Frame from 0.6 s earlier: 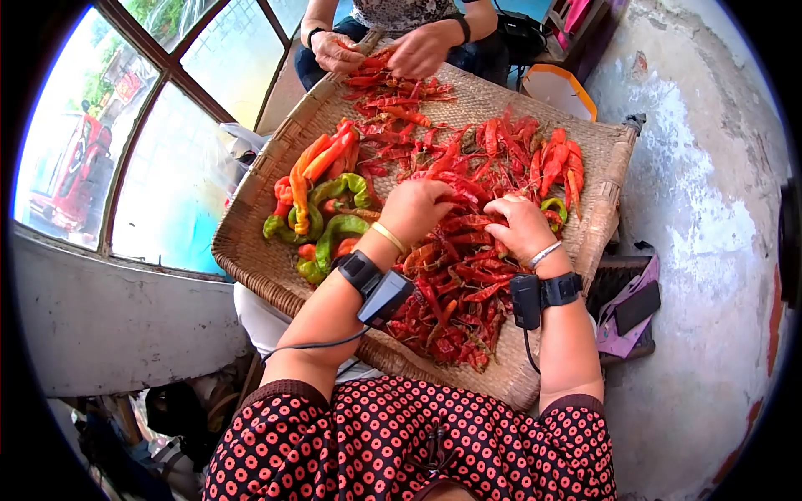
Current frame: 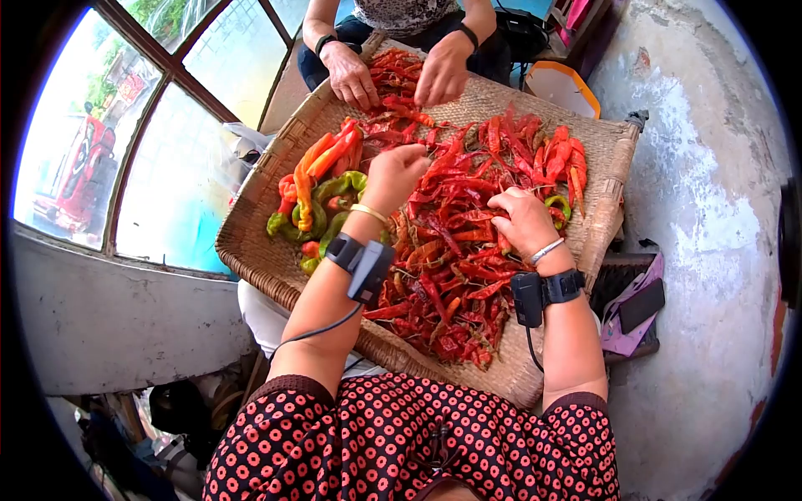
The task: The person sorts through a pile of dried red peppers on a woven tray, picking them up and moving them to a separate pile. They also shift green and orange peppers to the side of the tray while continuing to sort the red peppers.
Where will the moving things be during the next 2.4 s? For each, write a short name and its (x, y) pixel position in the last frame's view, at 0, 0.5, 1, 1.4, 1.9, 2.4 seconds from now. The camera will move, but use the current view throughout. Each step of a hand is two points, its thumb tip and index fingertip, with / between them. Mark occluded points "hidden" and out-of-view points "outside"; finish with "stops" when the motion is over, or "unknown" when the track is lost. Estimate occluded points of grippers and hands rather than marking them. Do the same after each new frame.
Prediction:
dried red pepper: hidden (435, 178) (405, 133) stops
dried red pepper: hidden hidden hidden hidden (462, 213) (426, 172)
left hand: (426, 158)/(420, 148) (437, 183)/(428, 172) (386, 131)/(389, 139) (426, 156)/(421, 144) (457, 222)/(454, 222) (422, 179)/(414, 153)
right hand: (495, 216)/(492, 202) (501, 217)/(495, 207) (501, 224)/(500, 216) (496, 207)/(496, 200) (487, 204)/(487, 197) (479, 208)/(480, 180)

